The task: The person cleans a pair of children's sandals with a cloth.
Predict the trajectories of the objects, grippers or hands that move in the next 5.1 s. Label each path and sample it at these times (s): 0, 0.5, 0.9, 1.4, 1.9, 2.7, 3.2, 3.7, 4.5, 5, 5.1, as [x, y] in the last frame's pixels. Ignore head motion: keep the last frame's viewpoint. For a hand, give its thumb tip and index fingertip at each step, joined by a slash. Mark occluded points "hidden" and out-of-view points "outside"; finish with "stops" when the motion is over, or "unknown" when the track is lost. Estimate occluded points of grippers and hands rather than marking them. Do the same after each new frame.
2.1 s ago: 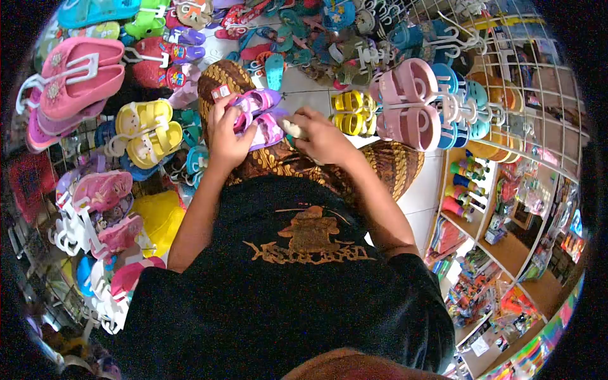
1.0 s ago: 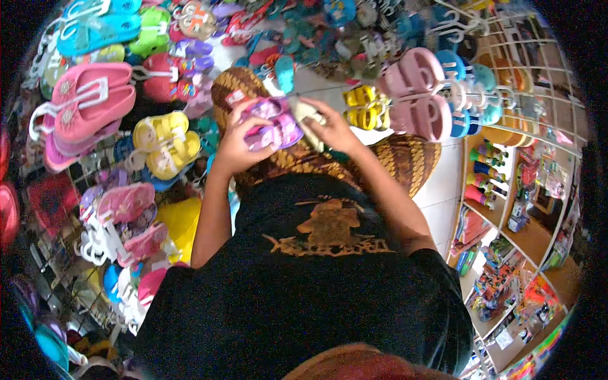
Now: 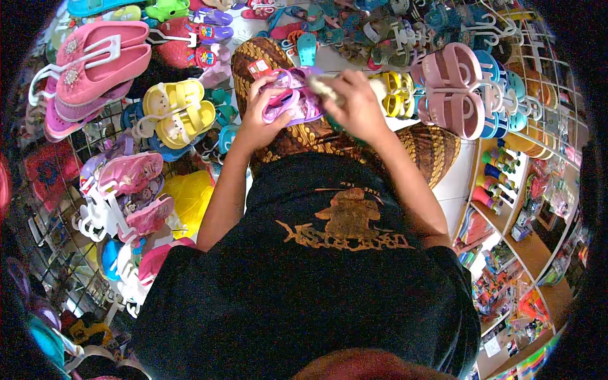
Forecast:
purple and pink child's sandal: [293, 107] [284, 103] [290, 105] [295, 104] [290, 106] [285, 104] [300, 104] [305, 98] [294, 102] [297, 108] [297, 107]
purple and pink child's sandal: [290, 80] [297, 75] [297, 76] [296, 74] [292, 74] [296, 72] [297, 71] [295, 70] [265, 69] [257, 75] [258, 73]
pale yellow cloth: [328, 90] [356, 113] [372, 105] [349, 113] [331, 108] [334, 101] [361, 83] [341, 126] [328, 107] [329, 110] [328, 93]
left hand: [291, 113]/[284, 92] [289, 106]/[285, 86] [296, 121]/[290, 90] [294, 119]/[286, 90] [292, 117]/[285, 92] [291, 112]/[286, 88] [293, 112]/[290, 88] [296, 113]/[291, 87] [298, 104]/[298, 81] [295, 100]/[293, 83] [294, 98]/[292, 81]
right hand: [327, 101]/[324, 81] [298, 113]/[302, 103] [313, 118]/[310, 110] [339, 91]/[336, 83] [334, 88]/[333, 73] [327, 123]/[311, 97] [346, 117]/[326, 95] [343, 111]/[333, 101] [328, 108]/[323, 95] [329, 116]/[322, 102] [331, 97]/[323, 82]

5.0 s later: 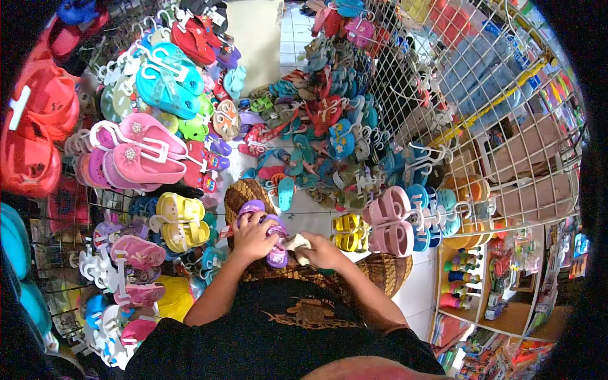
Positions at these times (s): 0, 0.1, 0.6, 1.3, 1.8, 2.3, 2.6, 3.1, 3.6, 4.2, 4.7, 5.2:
purple and pink child's sandal: [275, 243] [276, 242] [276, 249] [277, 241] [274, 241] [279, 238] [276, 231] [282, 229] [270, 227] [276, 226] [284, 224] [285, 226]
purple and pink child's sandal: [250, 213] [251, 212] [253, 212] [254, 200] [250, 200] [248, 199] [252, 199] [250, 210] [254, 208] stops
pale yellow cloth: [299, 246] [300, 234] [290, 242] [315, 223] [290, 215] [310, 251] [302, 255] [305, 253] [303, 250] [303, 243] [316, 258] [322, 239]
left hand: [275, 237]/[275, 224] [274, 235]/[274, 222] [274, 238]/[272, 223] [273, 240]/[276, 218] [264, 241]/[269, 217] [273, 225]/[261, 213] [264, 217]/[257, 216] [267, 230]/[267, 213] [266, 236]/[265, 216] [259, 239]/[262, 216] [268, 234]/[259, 218] [268, 234]/[266, 213]
right hand: [299, 251]/[294, 240] [302, 237]/[296, 225] [288, 240]/[286, 225] [314, 224]/[314, 209] [296, 229]/[282, 211] [312, 246]/[299, 233] [304, 249]/[297, 234] [302, 254]/[310, 240] [298, 246]/[299, 227] [276, 265]/[266, 253] [308, 278]/[305, 263] [326, 240]/[326, 233]

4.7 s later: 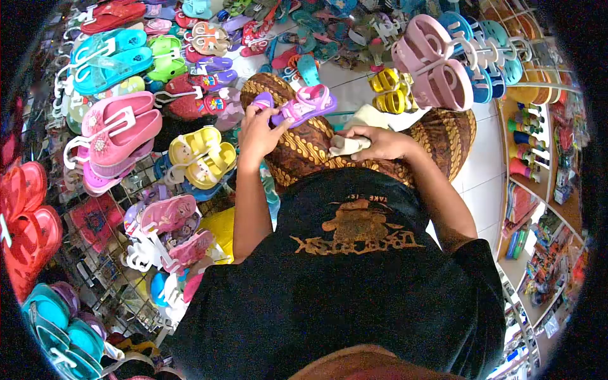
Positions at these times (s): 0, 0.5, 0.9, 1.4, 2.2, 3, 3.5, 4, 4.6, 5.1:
purple and pink child's sandal: [305, 105] [307, 107] [304, 113] [309, 106] [297, 101] [302, 93] [300, 92] [299, 102] [294, 114] [295, 110]
purple and pink child's sandal: [263, 102] [264, 102] [261, 104] [263, 101] [269, 107] [260, 136] [259, 137] [260, 139] hidden hidden
pale yellow cloth: [356, 133] [356, 107] [396, 113] [363, 132] [326, 124] [303, 122] [306, 128] [336, 130] [354, 92] [345, 84]
left hand: [290, 123]/[274, 111] [290, 124]/[280, 102] [290, 127]/[279, 105] [294, 121]/[280, 105] [278, 126]/[281, 104] [286, 108]/[289, 94] [285, 111]/[289, 98] [291, 111]/[289, 103] [294, 117]/[292, 110] [296, 115]/[289, 106]
right hand: [353, 160]/[345, 142] [361, 107]/[359, 99] [345, 115]/[332, 101] [356, 132]/[344, 119] [320, 121]/[310, 108] [302, 118]/[301, 103] [295, 121]/[293, 112] [329, 120]/[324, 112] [309, 101]/[307, 99] [303, 100]/[303, 93]

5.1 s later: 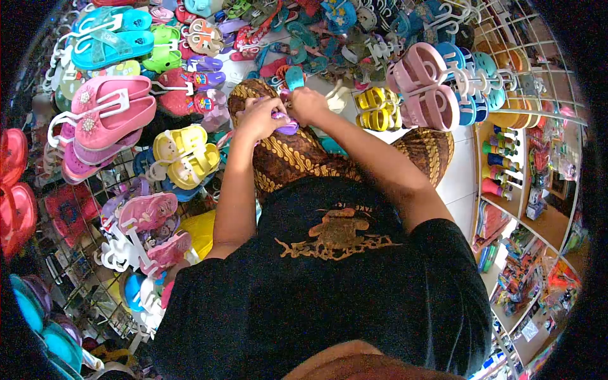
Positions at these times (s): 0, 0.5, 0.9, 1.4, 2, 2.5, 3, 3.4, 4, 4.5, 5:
purple and pink child's sandal: [286, 118] [288, 112] [291, 121] [304, 128] [304, 131] [299, 121] [300, 94] [328, 100] [306, 83] [334, 141] [291, 56]
purple and pink child's sandal: hidden [246, 144] [253, 136] [263, 108] [261, 111] [259, 108] [257, 66] [346, 143] hidden hidden hidden
pale yellow cloth: [335, 98] [331, 114] [340, 122] [355, 131] [380, 136] [346, 137] [362, 72] [392, 78] [360, 139] [358, 87] [337, 120]
left hand: [286, 123]/[281, 113] [279, 119]/[276, 111] [282, 123]/[279, 112] [311, 143]/[299, 117] [310, 139]/[298, 124] [301, 146]/[291, 113] [312, 132]/[298, 76] [368, 141]/[342, 74] [357, 142]/[350, 77] [348, 170]/[341, 113] [257, 74]/[321, 56]
right hand: [293, 109]/[293, 103] [329, 94]/[317, 96] [337, 105]/[320, 108] [357, 112]/[352, 112] [332, 146]/[319, 134] [339, 130]/[336, 114] [374, 82]/[366, 40] [371, 87]/[384, 62] [365, 177]/[364, 77] [378, 70]/[369, 66] [331, 144]/[323, 90]

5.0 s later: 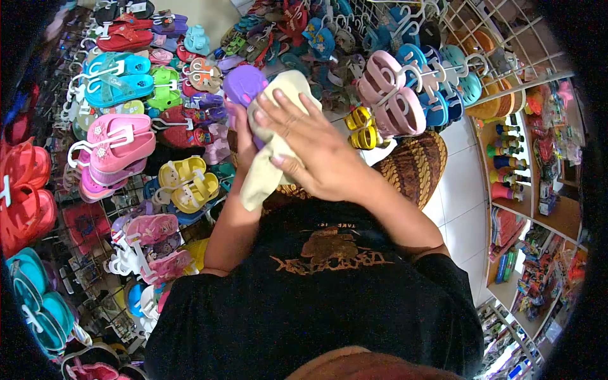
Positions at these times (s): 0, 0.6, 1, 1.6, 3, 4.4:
purple and pink child's sandal: [245, 90] [243, 72] [192, 98] [220, 86] [259, 99] [276, 147]
purple and pink child's sandal: hidden hidden [258, 104] [302, 100] [316, 127] [305, 145]
pale yellow cloth: [275, 138] [299, 108] [316, 151] [318, 157] [375, 138] [363, 177]
left hand: [221, 109]/[269, 86] [224, 87]/[253, 60] [166, 95]/[203, 58] [185, 78]/[212, 59] [248, 97]/[245, 85] [259, 121]/[304, 114]
right hand: [274, 159]/[259, 114] [256, 163]/[237, 114] [309, 150]/[315, 126] [312, 133]/[322, 92] [347, 90]/[330, 78] [371, 175]/[351, 165]

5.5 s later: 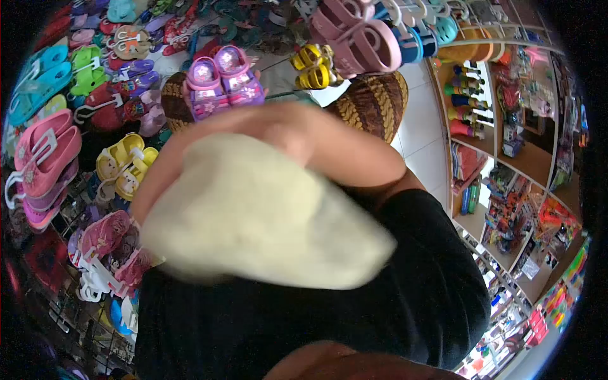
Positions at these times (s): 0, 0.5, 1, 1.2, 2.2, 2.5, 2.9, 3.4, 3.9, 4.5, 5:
purple and pink child's sandal: [205, 88] [212, 94] [213, 94] [215, 94] [222, 90] [223, 91] [225, 91] [201, 89] [196, 84] [152, 97] [194, 98]
purple and pink child's sandal: [239, 78] [239, 80] [229, 75] [230, 75] [206, 70] [209, 71] [228, 68] [224, 75] [215, 49] [198, 63] [236, 76]
pale yellow cloth: [261, 214] [328, 101] [302, 112] [263, 100] [269, 126] [270, 130] [272, 128] [281, 97] [327, 82] [291, 84] [282, 80]
left hand: [175, 80]/[217, 53] [184, 78]/[220, 53] [185, 81]/[216, 56] [187, 82]/[219, 57] [197, 83]/[213, 58] [205, 82]/[213, 59] [214, 83]/[212, 61] [169, 82]/[203, 48] [158, 78]/[185, 33] [137, 59]/[191, 14] [158, 76]/[197, 40]
right hand: [215, 199]/[169, 189] [275, 92]/[260, 81] [258, 111]/[247, 104] [262, 105]/[255, 98] [250, 113]/[249, 105] [245, 119]/[243, 113] [247, 119]/[242, 116] [271, 95]/[270, 76] [257, 96]/[251, 82] [299, 64]/[281, 49] [272, 94]/[260, 80]

